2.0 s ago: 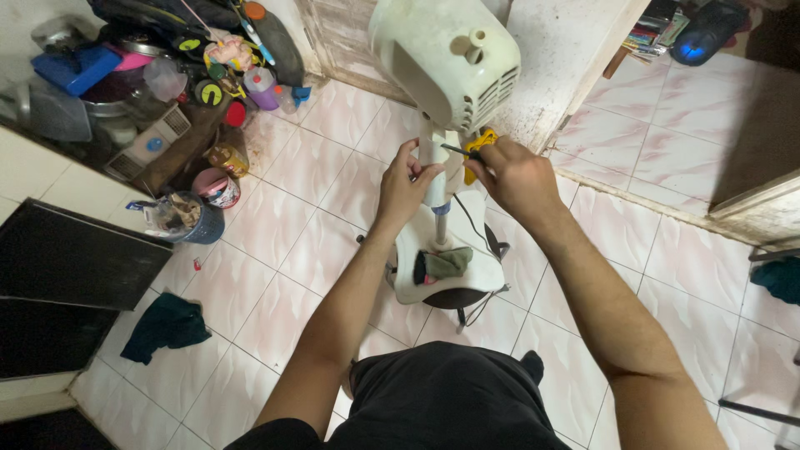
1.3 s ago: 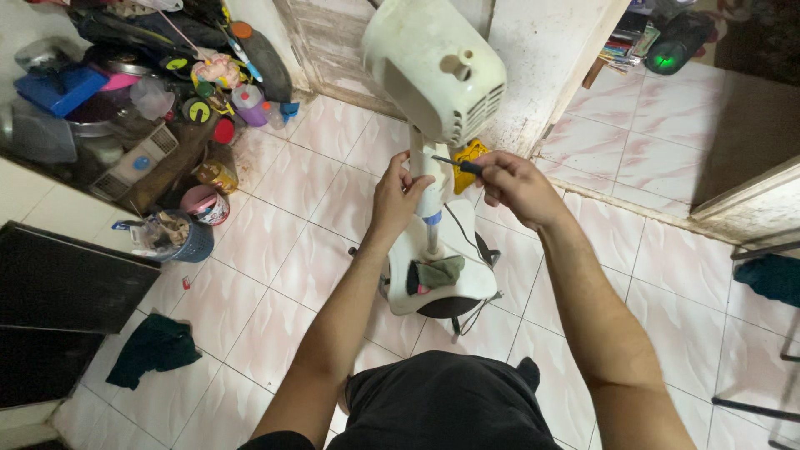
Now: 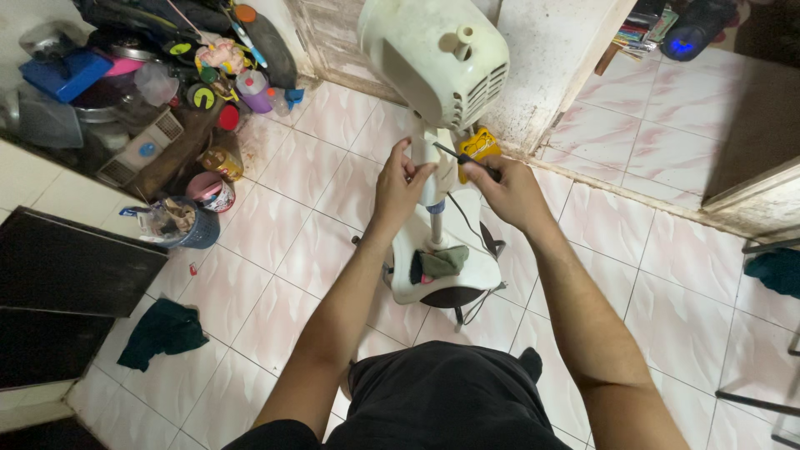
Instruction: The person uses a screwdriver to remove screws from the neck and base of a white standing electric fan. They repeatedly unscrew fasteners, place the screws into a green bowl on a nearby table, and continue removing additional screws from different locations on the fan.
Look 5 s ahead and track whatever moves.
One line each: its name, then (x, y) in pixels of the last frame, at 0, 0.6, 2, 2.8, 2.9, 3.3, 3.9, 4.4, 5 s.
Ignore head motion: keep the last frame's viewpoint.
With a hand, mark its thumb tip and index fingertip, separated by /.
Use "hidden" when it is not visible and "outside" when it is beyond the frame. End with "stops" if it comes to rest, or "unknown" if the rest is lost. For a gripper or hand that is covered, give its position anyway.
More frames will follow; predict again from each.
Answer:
left hand: (432, 167)/(411, 140) (443, 147)/(455, 148) (427, 166)/(411, 143) (435, 171)/(410, 146) stops

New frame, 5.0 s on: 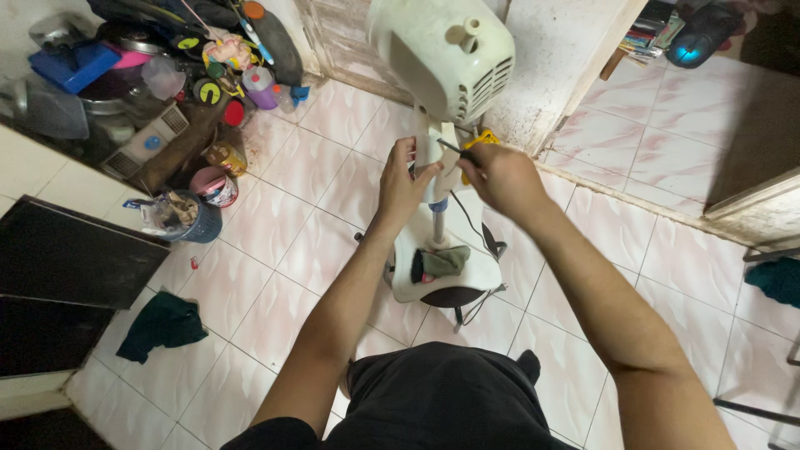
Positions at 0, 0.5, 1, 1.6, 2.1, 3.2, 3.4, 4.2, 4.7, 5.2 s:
black-handled screwdriver: (464, 153) (462, 154) (463, 151) (459, 152) (457, 151) (459, 152) (460, 154) (474, 203) (545, 216) (672, 329)
small metal screw: hidden hidden hidden hidden hidden (438, 144) (438, 144) (446, 180) (480, 185) (598, 250)
left hand: (439, 166)/(418, 141) (441, 168)/(417, 142) (441, 168)/(419, 142) (440, 167)/(418, 141) (440, 167)/(417, 144) (431, 149)/(450, 146) (431, 146)/(445, 144) (441, 172)/(446, 173) (479, 187)/(473, 180) (593, 253)/(591, 246)
right hand: (464, 162)/(476, 161) (471, 156)/(473, 156) (467, 147)/(471, 156) (455, 164)/(471, 156) (461, 162)/(475, 155) (464, 166)/(480, 162) (463, 167)/(479, 164) (476, 210)/(477, 194) (554, 221)/(533, 206) (682, 336)/(663, 310)

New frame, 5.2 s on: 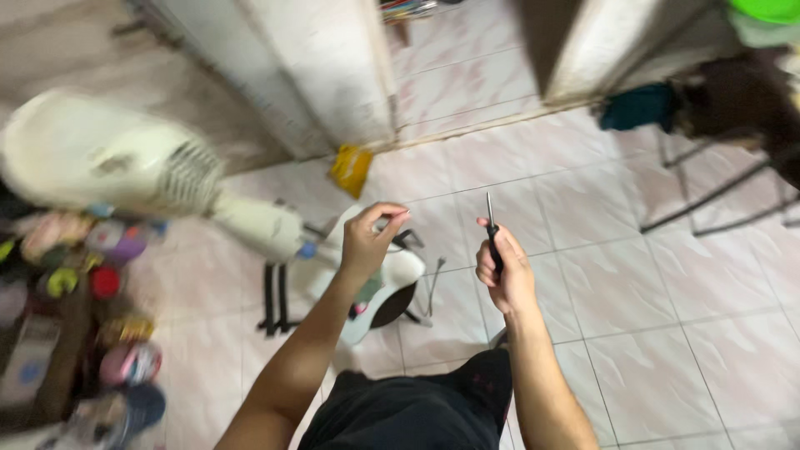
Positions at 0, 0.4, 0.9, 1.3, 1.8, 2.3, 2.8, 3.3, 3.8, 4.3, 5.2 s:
black-handled screwdriver: (492, 234) (691, 221) outside outside outside outside outside outside (572, 82) (399, 217) (256, 183)
small metal screw: (406, 212) (520, 152) (642, 88) (726, 43) hidden hidden hidden hidden hidden hidden hidden
left hand: (404, 218)/(400, 213) (569, 162)/(573, 173) (695, 108)/(692, 118) (730, 45)/(722, 48) outside (727, 1)/outside outside (533, 88)/(527, 85) (474, 210)/(466, 206) (346, 323)/(341, 313) (231, 196)/(179, 192)
right hand: (500, 234)/(480, 224) (708, 222)/(676, 210) outside outside outside outside outside outside (588, 73)/(575, 87) (411, 208)/(411, 217) (272, 180)/(273, 189)

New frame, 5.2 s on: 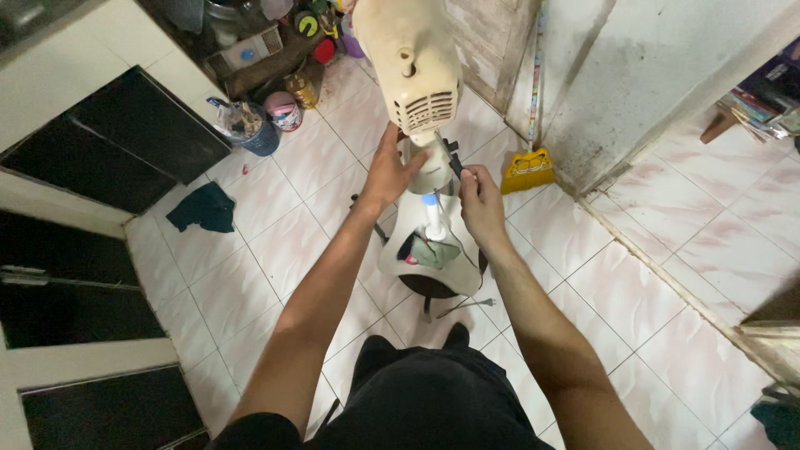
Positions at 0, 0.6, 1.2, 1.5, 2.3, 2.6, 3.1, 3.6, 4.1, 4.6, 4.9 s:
black-handled screwdriver: (454, 161) (443, 148) (450, 159) (452, 155) (438, 144) (444, 154) (437, 151) (431, 149) (437, 152) (445, 159) (432, 148)
left hand: (429, 152)/(406, 111) (423, 154)/(416, 117) (423, 155)/(414, 126) (421, 156)/(412, 112) stops
right hand: (465, 174)/(458, 177) (444, 166)/(454, 151) (465, 159)/(447, 182) (445, 163)/(463, 176) (436, 161)/(446, 162) (447, 150)/(446, 161) (432, 152)/(441, 154) (420, 166)/(440, 164) (440, 153)/(447, 157) (440, 164)/(439, 167) (431, 164)/(437, 157)

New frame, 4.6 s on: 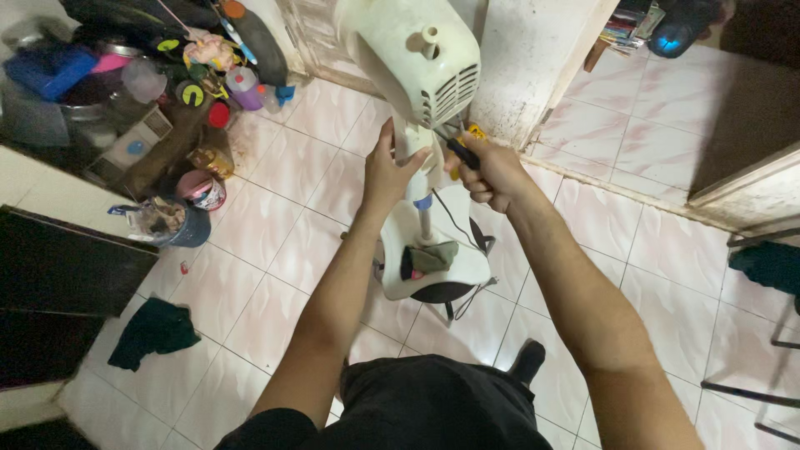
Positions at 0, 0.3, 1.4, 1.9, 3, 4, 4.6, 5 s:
right hand: (454, 154)/(452, 158) (455, 155)/(459, 146) (464, 133)/(457, 163) (452, 141)/(461, 147) (454, 152)/(460, 148) (459, 137)/(453, 160) (467, 131)/(456, 160) (450, 151)/(459, 143)

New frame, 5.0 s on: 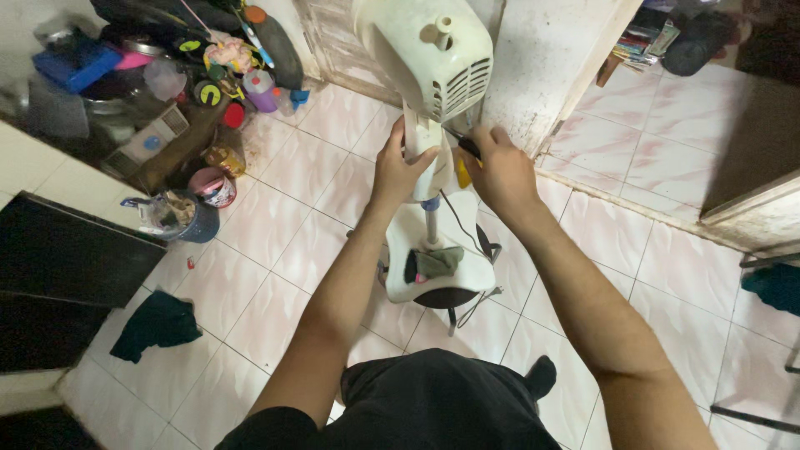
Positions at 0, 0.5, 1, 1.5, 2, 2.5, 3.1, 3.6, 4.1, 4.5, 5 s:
right hand: (463, 150)/(472, 142) (470, 150)/(476, 143) (471, 134)/(473, 152) (473, 134)/(474, 154) (461, 144)/(474, 142) (468, 153)/(477, 140) (460, 154)/(471, 148) (461, 150)/(475, 154) (466, 136)/(469, 154) (453, 151)/(473, 143) (462, 152)/(473, 145)

